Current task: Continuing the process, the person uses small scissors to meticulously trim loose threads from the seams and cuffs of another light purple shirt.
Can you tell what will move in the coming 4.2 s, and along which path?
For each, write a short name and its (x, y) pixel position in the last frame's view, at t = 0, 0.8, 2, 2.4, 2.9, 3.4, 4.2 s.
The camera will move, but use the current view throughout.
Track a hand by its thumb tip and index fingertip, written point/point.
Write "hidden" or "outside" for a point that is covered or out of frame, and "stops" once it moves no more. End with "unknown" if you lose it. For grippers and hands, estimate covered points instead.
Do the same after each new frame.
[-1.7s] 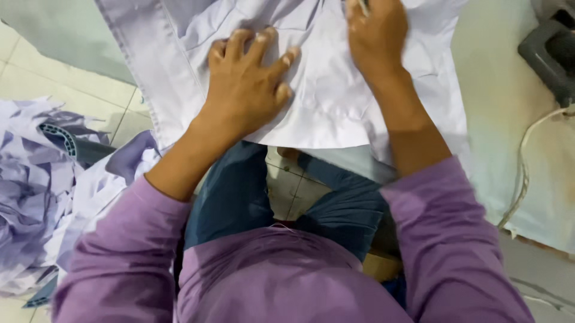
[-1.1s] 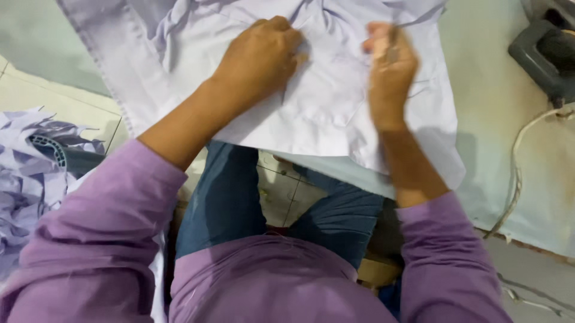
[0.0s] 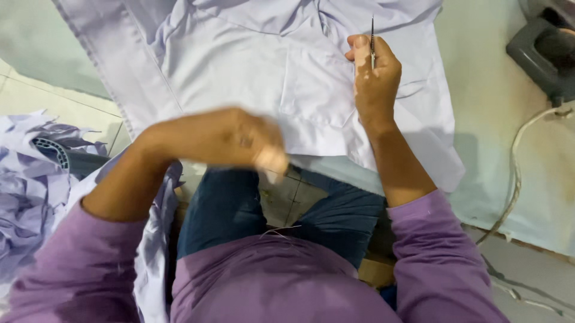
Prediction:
light purple shirt: (279, 67) (322, 40) (286, 83) (275, 82) (282, 79) (277, 89) (273, 86)
small black thread scissors: (372, 47) (381, 67) (387, 138) (362, 93) (341, 95) (309, 143) (364, 117)
left hand: (276, 155)/(269, 173) (308, 52)/(314, 59) (203, 106)/(180, 94) (233, 94)/(245, 73) (277, 102)/(270, 103) (275, 140)/(275, 139) (301, 152)/(295, 153)
right hand: (364, 38)/(349, 48) (361, 66)/(359, 63) (368, 129)/(366, 124) (341, 94)/(331, 92) (319, 97)/(308, 100) (307, 144)/(310, 126) (338, 115)/(352, 92)

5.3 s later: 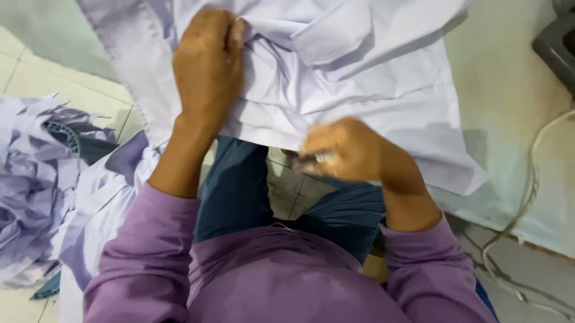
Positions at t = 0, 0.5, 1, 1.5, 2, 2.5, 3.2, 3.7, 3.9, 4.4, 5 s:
light purple shirt: (292, 67) (314, 69) (309, 69) (313, 76) (317, 111) (317, 117) (317, 109) (311, 107) (315, 98) (319, 55) (291, 76)
small black thread scissors: (310, 160) (458, 87) (394, 30) (466, 131) (369, 215) (319, 258) (364, 185) (379, 181) (345, 187) (311, 112) (357, 5)
left hand: (240, 24)/(230, 32) (240, 28)/(233, 30) (246, 31)/(236, 35) (281, 86)/(265, 88) (283, 171)/(284, 161) (318, 199)/(314, 195) (309, 235)/(308, 179) (294, 236)/(293, 235) (315, 211)/(301, 201) (254, 58)/(233, 63) (269, 53)/(257, 16)
right hand: (308, 161)/(299, 153) (446, 86)/(452, 87) (354, 37)/(355, 19) (430, 122)/(428, 134) (351, 200)/(396, 168) (309, 240)/(302, 222) (340, 206)/(332, 187) (341, 201)/(344, 173) (313, 202)/(316, 184) (299, 110)/(290, 108) (332, 15)/outside

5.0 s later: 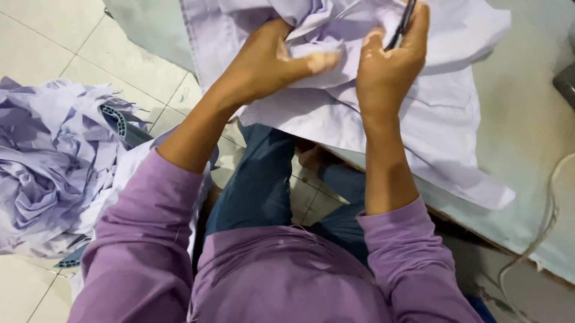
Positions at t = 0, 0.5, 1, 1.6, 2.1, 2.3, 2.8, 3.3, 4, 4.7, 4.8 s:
light purple shirt: (341, 76) (352, 68) (346, 83) (357, 90) (356, 88) (358, 89) (363, 100) (348, 112) stops
small black thread scissors: (403, 25) (360, 123) (341, 159) (374, 144) (348, 194) (374, 178) (350, 166) (364, 184) (356, 178) stops
left hand: (330, 53)/(320, 25) (278, 101)/(271, 86) (282, 146)/(293, 139) (312, 165)/(325, 152) (294, 152)/(307, 148) (291, 154)/(303, 154) (314, 167)/(325, 171) (330, 178)/(338, 188) (326, 166)/(329, 157) stops
right hand: (380, 32)/(409, 3) (334, 109)/(348, 105) (312, 154)/(312, 136) (343, 140)/(333, 138) (318, 181)/(320, 180) (349, 173)/(348, 138) (346, 167)/(347, 147) (338, 166)/(341, 166) (346, 177)/(354, 171) stops

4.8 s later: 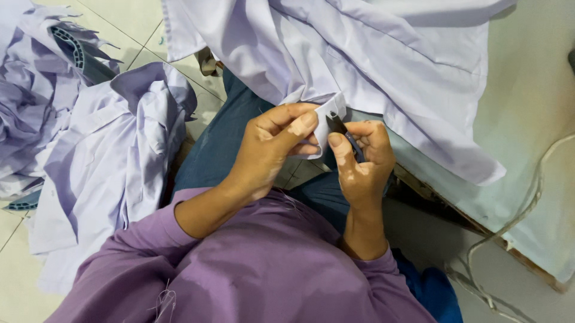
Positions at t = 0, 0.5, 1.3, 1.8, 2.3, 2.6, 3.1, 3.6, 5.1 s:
light purple shirt: (341, 49) (337, 57) (341, 58) (340, 58) (344, 59) (342, 61) (344, 62) (345, 61) (337, 56)
small black thread scissors: (343, 135) (357, 135) (374, 138) (359, 153) (351, 138) (359, 128) (341, 199) (349, 140) (306, 172)
left hand: (313, 117)/(319, 108) (318, 130)/(321, 117) (316, 135)/(321, 131) (297, 119)/(305, 114) (309, 137)/(315, 130) (314, 140)/(320, 134) (303, 125)/(310, 120) (309, 133)/(314, 124) (272, 102)/(283, 102)
right hand: (336, 131)/(346, 126) (333, 123)/(348, 109) (345, 122)/(345, 123) (331, 158)/(328, 148) (337, 138)/(346, 130) (351, 133)/(353, 126) (323, 200)/(315, 200) (331, 138)/(342, 134) (276, 185)/(288, 180)

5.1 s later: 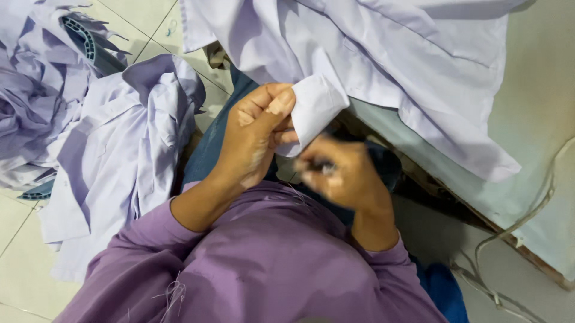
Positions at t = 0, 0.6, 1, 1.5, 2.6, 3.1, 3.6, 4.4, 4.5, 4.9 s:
light purple shirt: (355, 49) (321, 27) (271, 13) (294, 21) outside (395, 8) outside (376, 14) (378, 15) (388, 9)
small black thread scissors: (322, 166) (325, 140) (315, 161) (257, 133) (407, 63) (395, 85) outside (393, 67) (395, 70) (383, 74)
left hand: (288, 95)/(297, 95) (253, 85)/(266, 84) (196, 57)/(213, 58) (141, 10)/outside (300, 75)/(310, 56) (246, 62)/outside unknown
right hand: (291, 178)/(303, 173) (292, 111)/(302, 107) (258, 155)/(277, 156) (234, 115)/(245, 132) (375, 60)/(331, 22) (353, 94)/(357, 71) outside (372, 69)/(359, 74) (368, 73)/(351, 64) (351, 76)/(348, 38)

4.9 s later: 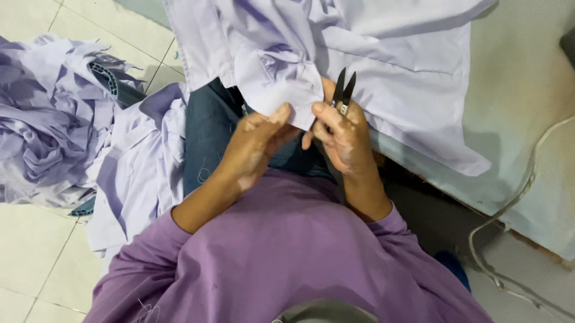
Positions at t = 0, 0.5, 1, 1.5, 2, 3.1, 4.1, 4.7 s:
light purple shirt: (337, 49) (339, 55) (335, 57) (327, 59) (331, 62) (334, 61) (322, 68) (325, 70)
small black thread scissors: (341, 99) (335, 120) (368, 107) (345, 117) (334, 125) (329, 129) (347, 141) (327, 131)
left hand: (290, 104)/(297, 117) (298, 114)/(285, 136) (287, 113)/(288, 118) (292, 123)/(295, 118) (289, 120)/(286, 113) (290, 119)/(287, 110) (280, 124)/(287, 130) (288, 126)/(287, 140)
right hand: (314, 104)/(311, 71) (306, 105)/(306, 102) (343, 105)/(335, 125) (314, 118)/(314, 115) (326, 126)/(327, 118) (321, 130)/(325, 124) (316, 134)/(319, 146) (318, 128)/(319, 129)

